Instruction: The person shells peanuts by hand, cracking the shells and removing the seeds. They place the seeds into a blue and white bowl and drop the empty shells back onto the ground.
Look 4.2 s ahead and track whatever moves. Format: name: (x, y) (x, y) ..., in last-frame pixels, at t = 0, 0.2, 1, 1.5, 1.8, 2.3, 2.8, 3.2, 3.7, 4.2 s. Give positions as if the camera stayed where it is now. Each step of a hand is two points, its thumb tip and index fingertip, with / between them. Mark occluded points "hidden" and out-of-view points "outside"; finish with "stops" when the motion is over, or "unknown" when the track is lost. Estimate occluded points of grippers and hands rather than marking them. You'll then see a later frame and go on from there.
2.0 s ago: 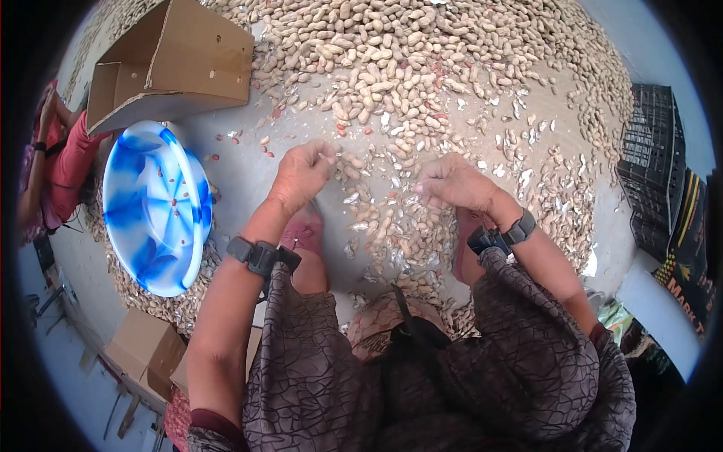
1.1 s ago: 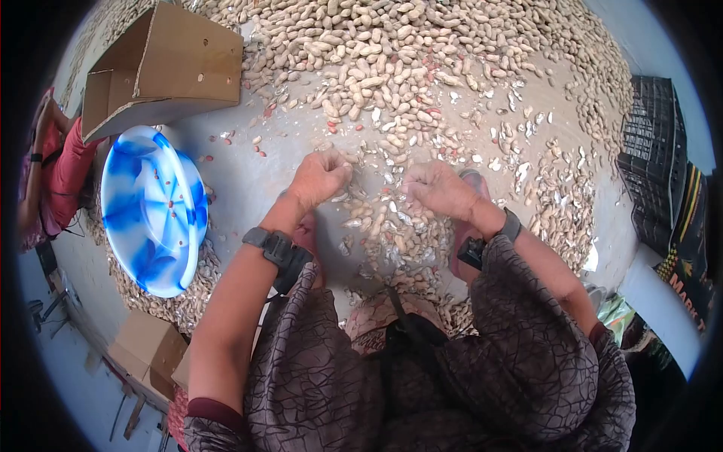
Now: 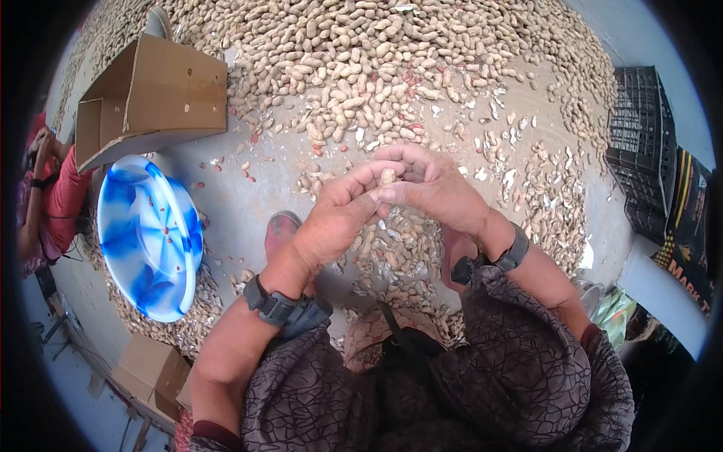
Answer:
peanut in shell: (387, 177) (394, 179) (379, 165) (377, 170) (373, 172) (377, 176) (374, 194) (387, 183) (372, 198) (376, 215)
left hand: (386, 187)/(399, 170) (398, 192)/(413, 174) (383, 173)/(399, 156) (376, 170)/(390, 154) (364, 166)/(383, 157) (366, 164)/(389, 160) (360, 171)/(381, 191) (375, 185)/(387, 180) (376, 201)/(388, 193) (377, 215)/(388, 213)
right hand: (386, 186)/(379, 162) (388, 193)/(370, 178) (396, 165)/(379, 173) (383, 167)/(371, 173) (386, 168)/(379, 177) (388, 172)/(375, 171) (390, 203)/(386, 194) (392, 189)/(394, 184) (382, 206)/(382, 197) (391, 219)/(390, 213)

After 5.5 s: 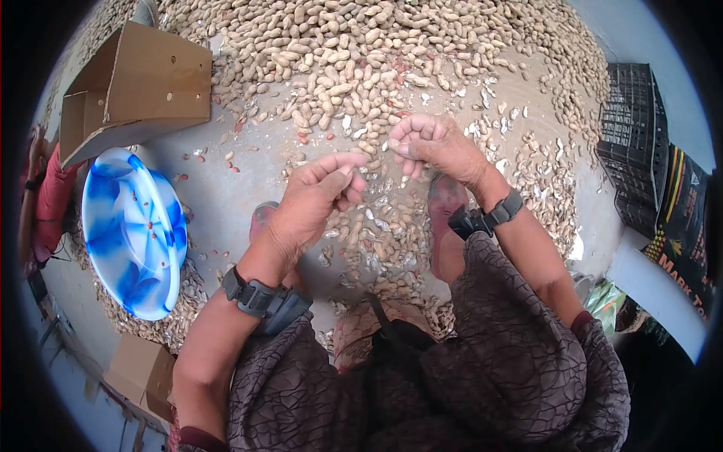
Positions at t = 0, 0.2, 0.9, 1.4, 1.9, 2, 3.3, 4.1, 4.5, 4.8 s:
peanut in shell: (392, 145) (376, 167) (379, 169) (385, 172) (382, 173) (381, 176) (358, 186) hidden hidden hidden
left hand: (350, 171)/(364, 165) (361, 170)/(374, 159) (369, 172)/(384, 165) (388, 189)/(400, 165) (380, 182)/(397, 176) (374, 176)/(397, 173) (358, 164)/(369, 175) (355, 185)/(369, 184) stops
right hand: (403, 145)/(399, 147) (388, 166)/(380, 162) (381, 179)/(364, 159) (382, 184)/(363, 179) (376, 184)/(365, 174) (374, 188)/(365, 173) (366, 198)/(369, 180) (424, 153)/(427, 146) stops

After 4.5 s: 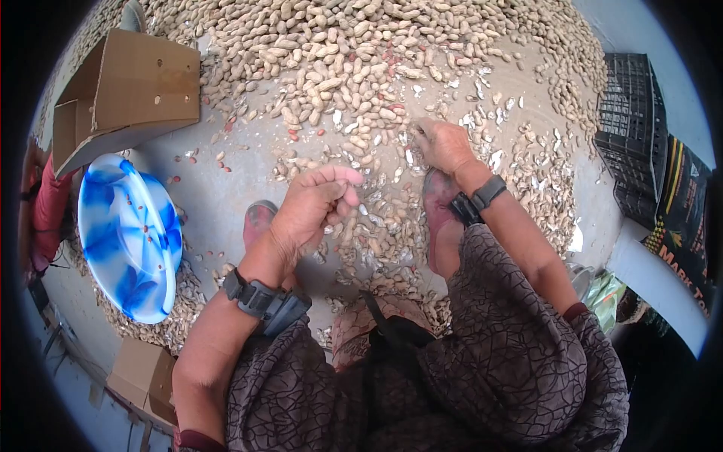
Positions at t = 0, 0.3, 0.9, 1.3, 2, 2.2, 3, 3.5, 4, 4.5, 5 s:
peanut in shell: hidden hidden (418, 143) (544, 217) hidden hidden hidden hidden hidden hidden hidden
left hand: (343, 188)/(360, 180) (342, 183)/(357, 178) (374, 161)/(391, 166) (544, 250)/(537, 217) unknown
right hand: (418, 140)/(423, 133) (418, 143)/(422, 137) (423, 144)/(427, 147) (588, 228)/(561, 204) unknown

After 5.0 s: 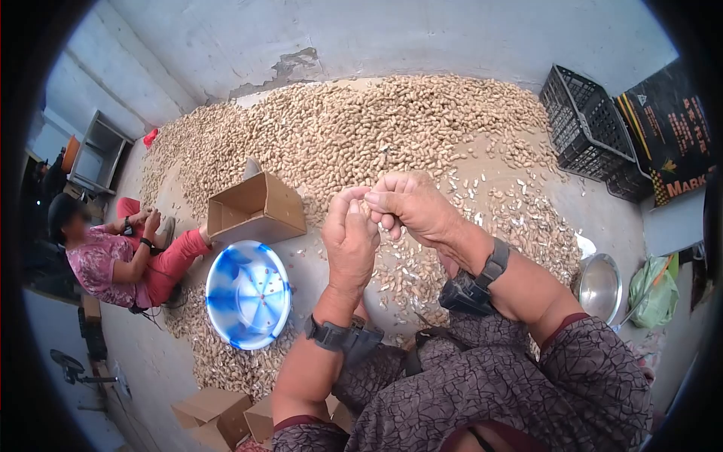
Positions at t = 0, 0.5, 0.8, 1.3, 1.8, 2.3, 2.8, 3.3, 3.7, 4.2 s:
left hand: (357, 203)/(368, 192) (347, 195)/(364, 183) (355, 196)/(375, 201) (369, 209)/(372, 218) (375, 214)/(368, 216) (380, 210)/(379, 210) (373, 219)/(382, 218) (372, 216)/(381, 210) (379, 221)/(387, 211) (379, 209)/(383, 210)
right hand: (369, 195)/(373, 207) (378, 192)/(370, 199) (374, 185)/(373, 196) (373, 188)/(377, 206) (375, 189)/(382, 210) (372, 194)/(375, 209) (376, 204)/(385, 214) (378, 196)/(386, 205) stops

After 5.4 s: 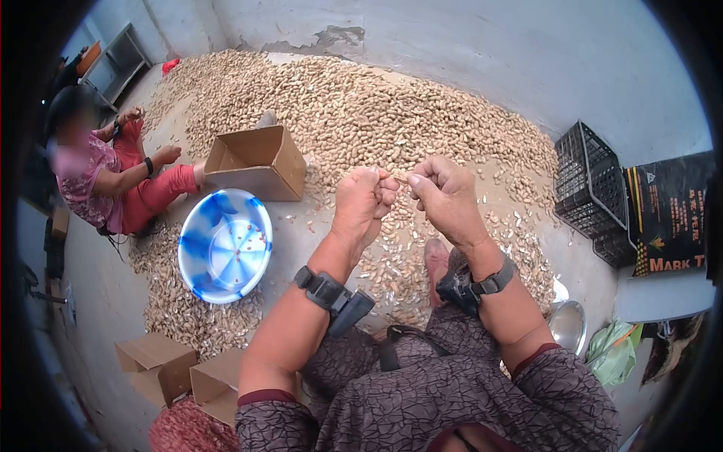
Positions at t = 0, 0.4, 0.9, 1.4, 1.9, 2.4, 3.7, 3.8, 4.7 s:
left hand: (378, 167)/(385, 174) (384, 172)/(395, 164) (407, 190)/(412, 174) (394, 177)/(402, 177) (398, 172)/(411, 184) (407, 183)/(423, 200) (397, 178)/(411, 203) (403, 182)/(414, 206) (404, 190)/(400, 204)
right hand: (416, 178)/(417, 183) (426, 177)/(419, 175) (423, 185)/(416, 177) (408, 191)/(408, 186) (414, 180)/(408, 176) (414, 183)/(409, 176) (419, 182)/(414, 182) (421, 183)/(418, 184) (423, 186)/(413, 190)

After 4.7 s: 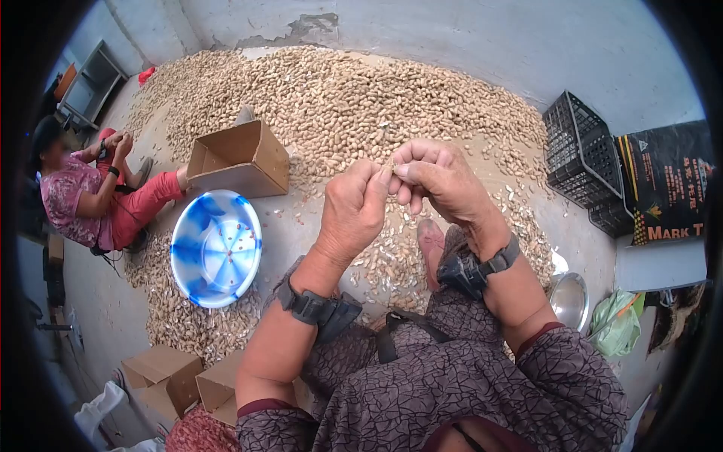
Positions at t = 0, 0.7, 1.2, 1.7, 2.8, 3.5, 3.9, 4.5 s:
peanut in shell: (389, 169) (389, 168) (396, 174) (398, 184) (405, 198) (390, 171) (396, 173) (395, 180)
left hand: (385, 173)/(382, 188) (378, 163)/(387, 191) (387, 169)/(385, 192) (390, 174)/(392, 203) (403, 199)/(398, 199) (376, 163)/(400, 178) (390, 175)/(391, 186) (392, 178)/(396, 166)
right hand: (404, 167)/(394, 172) (405, 167)/(397, 170) (405, 171)/(399, 175) (410, 175)/(404, 181) (408, 180)/(407, 188) (410, 179)/(408, 192) (412, 172)/(403, 178) (410, 177)/(400, 178)

